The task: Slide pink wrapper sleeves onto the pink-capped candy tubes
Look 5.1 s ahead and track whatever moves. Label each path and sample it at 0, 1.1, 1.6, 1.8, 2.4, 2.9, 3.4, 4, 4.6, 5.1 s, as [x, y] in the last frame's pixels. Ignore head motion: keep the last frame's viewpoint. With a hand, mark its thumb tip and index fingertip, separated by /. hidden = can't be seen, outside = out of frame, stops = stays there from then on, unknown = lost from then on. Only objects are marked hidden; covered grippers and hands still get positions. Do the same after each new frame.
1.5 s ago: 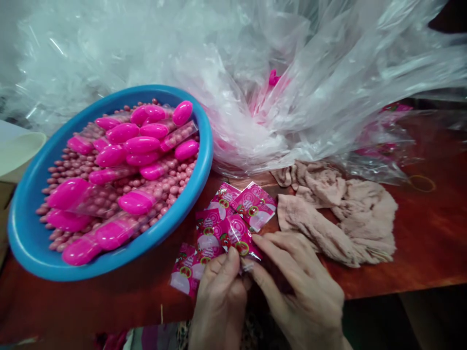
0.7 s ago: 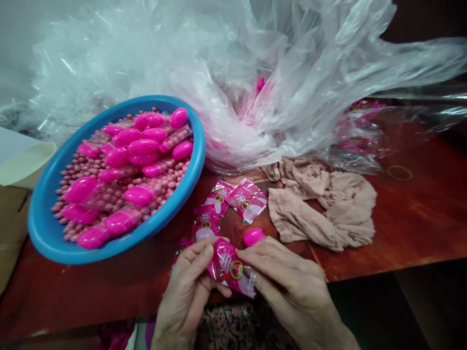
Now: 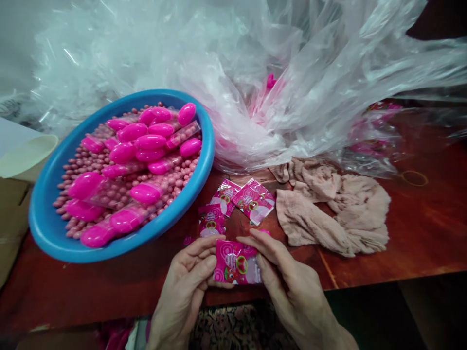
pink printed wrapper sleeve: [237, 263] [234, 265] [232, 284] [230, 278] [227, 275] [222, 269] [221, 276] [206, 284] [184, 292] [185, 296]
pink-capped clear candy tube: [264, 234] [264, 234] [264, 234] [264, 234] [264, 234] [264, 234] [264, 234] [264, 234] [267, 258] [268, 268]
left hand: [221, 256]/[222, 237] [213, 248]/[217, 240] [235, 271]/[235, 265] [227, 266]/[229, 262] [226, 270]/[222, 258] [220, 263]/[214, 253] [221, 267]/[222, 261] [203, 272]/[198, 268] [186, 276]/[177, 271] [186, 279]/[177, 274]
right hand: [264, 259]/[250, 234] [268, 265]/[248, 242] [259, 270]/[236, 260] [269, 265]/[247, 248] [249, 268]/[243, 249] [239, 271]/[238, 260] [242, 284]/[250, 299] [233, 281]/[230, 268] [264, 260]/[261, 236] [249, 270]/[256, 259]

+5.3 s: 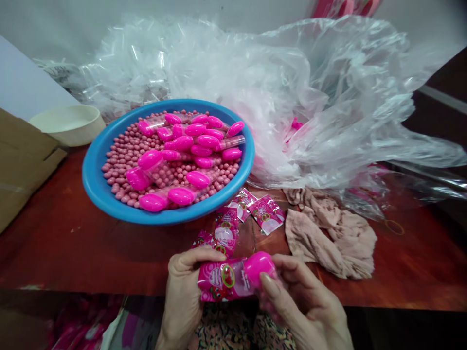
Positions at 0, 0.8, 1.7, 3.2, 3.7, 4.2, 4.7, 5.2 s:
pink printed wrapper sleeve: [225, 280] [241, 285] [241, 285] [256, 235] [246, 228] [251, 236] [259, 257] [257, 266]
pink-capped clear candy tube: [267, 280] [286, 292] [276, 287] hidden [281, 268] [302, 236] stops
left hand: [224, 265]/[220, 259] [236, 269]/[236, 262] [250, 276]/[250, 265] [263, 247]/[274, 254] [252, 234]/[256, 242] [259, 249]/[253, 255] [232, 231]/[241, 232] [244, 250]/[246, 243]
right hand: [262, 274]/[261, 267] [275, 283]/[269, 275] [269, 291]/[262, 278] unknown

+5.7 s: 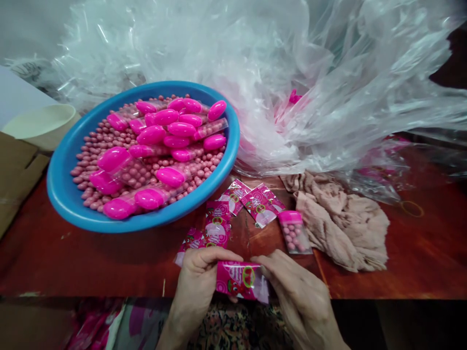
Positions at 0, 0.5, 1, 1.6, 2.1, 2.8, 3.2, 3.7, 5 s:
pink printed wrapper sleeve: [242, 280] [222, 262] [223, 261] [233, 276] [238, 280] [236, 279] [230, 283] [231, 251] [231, 263]
pink-capped clear candy tube: [295, 232] [290, 232] [279, 261] [282, 281] [289, 285] [280, 277] [268, 276] [268, 260] [266, 267]
left hand: [237, 262]/[240, 262] [222, 255]/[221, 242] [220, 254]/[219, 246] [230, 263]/[230, 257] [234, 262]/[235, 255] [241, 275]/[241, 261] [239, 276]/[241, 254] [227, 255]/[221, 238] [255, 294]/[249, 246]
right hand: [269, 274]/[251, 262] [286, 237]/[302, 217] [272, 277]/[273, 245] [279, 292]/[272, 264] [288, 282]/[279, 266] [277, 273]/[269, 263] [262, 260]/[254, 261] [268, 248]/[262, 247] [269, 252]/[266, 259]

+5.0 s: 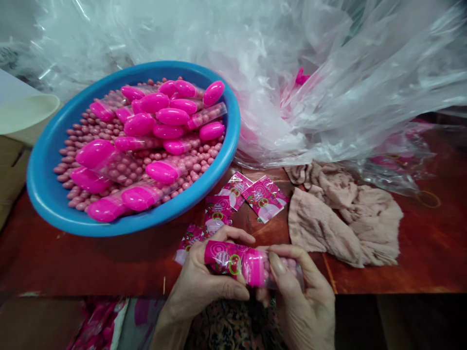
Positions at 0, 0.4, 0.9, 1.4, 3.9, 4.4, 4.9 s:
pink printed wrapper sleeve: [232, 262] [249, 229] [254, 232] [254, 224] [243, 234] [246, 228] [232, 233]
pink-capped clear candy tube: [271, 269] [282, 253] [289, 273] [279, 258] hidden [261, 263] [257, 259]
left hand: [259, 298]/[251, 244] [249, 253]/[246, 237] [271, 257]/[265, 243] [250, 245]/[248, 243] [243, 251]/[268, 243] [251, 256]/[260, 245] [214, 232]/[214, 218]
right hand: [273, 251]/[270, 257] [293, 243]/[289, 232] [276, 266]/[284, 251] [280, 254]/[279, 242] unknown

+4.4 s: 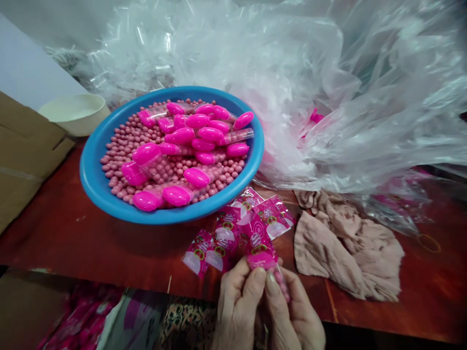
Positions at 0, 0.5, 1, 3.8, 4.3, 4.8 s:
pink printed wrapper sleeve: [257, 240] [246, 242] [242, 256] hidden hidden hidden
crumpled beige cloth: [349, 246] [349, 246] [349, 246] [349, 246] [349, 246] [358, 247]
left hand: [261, 266]/[269, 259] [232, 237]/[232, 224] [229, 248]/[229, 247] unknown
right hand: [269, 273]/[267, 269] [269, 264]/[262, 250] [272, 268]/[260, 256] unknown

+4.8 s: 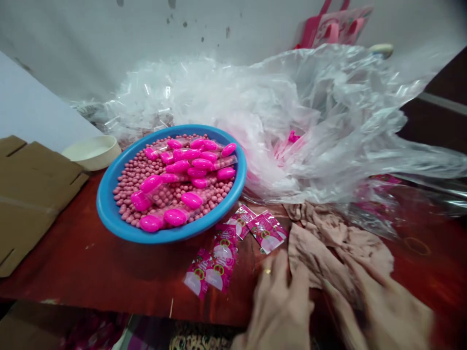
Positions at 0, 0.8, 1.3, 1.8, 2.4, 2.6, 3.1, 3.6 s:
pink printed wrapper sleeve: [198, 272] [198, 272] [200, 276] [200, 276] [204, 284] [203, 287] [202, 284] [133, 295]
left hand: [302, 303]/[309, 271] [232, 266]/[238, 255] [196, 263]/[196, 267] [192, 268]/[190, 268] [206, 267]/[200, 269] [203, 266]/[197, 268] [201, 272]/[201, 275] [119, 271]/[136, 268]

